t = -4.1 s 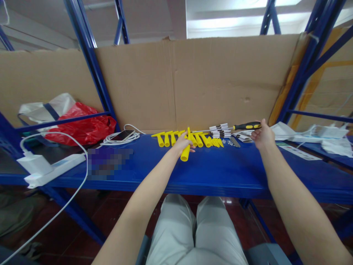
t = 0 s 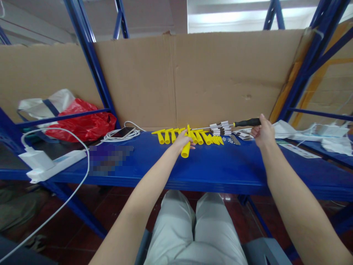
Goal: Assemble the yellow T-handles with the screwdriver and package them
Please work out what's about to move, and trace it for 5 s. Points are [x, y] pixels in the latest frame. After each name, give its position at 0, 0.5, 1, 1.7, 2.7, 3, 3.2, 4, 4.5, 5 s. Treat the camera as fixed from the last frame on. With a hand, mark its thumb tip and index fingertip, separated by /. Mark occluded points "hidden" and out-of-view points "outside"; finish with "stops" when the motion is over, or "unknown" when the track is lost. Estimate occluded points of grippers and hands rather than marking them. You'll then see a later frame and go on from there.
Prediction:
right hand: [259, 112]/[260, 123] [265, 108]/[265, 126] [260, 112]/[261, 122] [264, 108]/[254, 118] [258, 110]/[258, 120] [261, 109]/[257, 119] [264, 108]/[254, 117] [258, 110]/[259, 122] [259, 110]/[260, 124] [262, 109]/[254, 116]

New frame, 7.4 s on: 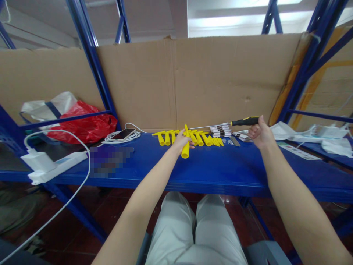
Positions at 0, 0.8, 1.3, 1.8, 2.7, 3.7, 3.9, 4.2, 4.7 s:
black and yellow screwdriver: [231, 124] [232, 125] hidden hidden [232, 123] [232, 131] [232, 132] [228, 135] [223, 139]

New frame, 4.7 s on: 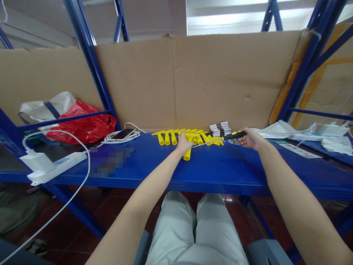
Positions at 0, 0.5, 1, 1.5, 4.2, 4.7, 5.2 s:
black and yellow screwdriver: [223, 138] [219, 146] stops
left hand: [192, 143]/[186, 129] [191, 144]/[185, 131] [193, 142]/[184, 131] [189, 140]/[185, 132] [194, 146]/[187, 148] [188, 137]/[189, 136] [198, 140]/[196, 133]
right hand: [237, 131]/[236, 135] [227, 138]/[233, 144] [227, 142]/[235, 146] [232, 141]/[237, 147] unknown

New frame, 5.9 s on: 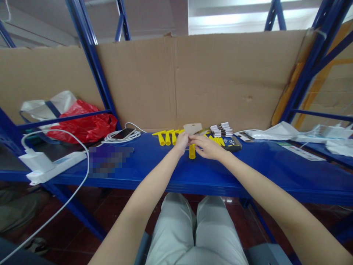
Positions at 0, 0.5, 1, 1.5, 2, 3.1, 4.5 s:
yellow plastic T-handle: [192, 149] [192, 149] [192, 149] [192, 149] [193, 144] [187, 135] [208, 150]
black and white packaging card: [193, 130] [196, 128] [197, 129] [201, 135] [205, 127] [195, 130] [200, 130]
left hand: [190, 134]/[194, 132] [188, 135]/[194, 132] [182, 134]/[188, 134] [190, 141]/[192, 140] [194, 140]/[193, 139] [186, 128]/[187, 129] [193, 132]/[189, 128]
right hand: [196, 146]/[187, 145] [205, 131]/[205, 128] [204, 136]/[208, 137] [208, 142]/[211, 140] [211, 131]/[214, 133] [203, 134]/[205, 136] [207, 132]/[212, 132]

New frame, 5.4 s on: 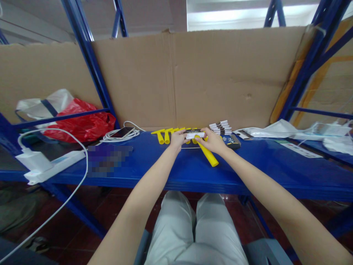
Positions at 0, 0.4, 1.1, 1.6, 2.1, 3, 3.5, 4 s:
yellow plastic T-handle: [205, 149] [208, 154] [275, 138] [303, 146] [311, 152] [303, 150] stops
black and white packaging card: [194, 133] [196, 135] [266, 115] [283, 135] [285, 135] stops
yellow plastic T-handle: [159, 136] [159, 136] [159, 136] [159, 136] [159, 136] [159, 134] [159, 129] [158, 122]
left hand: [188, 135]/[187, 129] [189, 135]/[188, 130] [189, 135]/[184, 129] [194, 137]/[191, 131] [194, 140]/[197, 141] [167, 136]/[164, 131] [160, 127]/[161, 125] [162, 111]/[163, 110]
right hand: [197, 139]/[199, 133] [199, 144]/[195, 141] [267, 129]/[263, 123] [285, 144]/[281, 142] [274, 141]/[273, 142] [245, 139]/[241, 140] [243, 139]/[240, 142] [243, 140]/[240, 143]

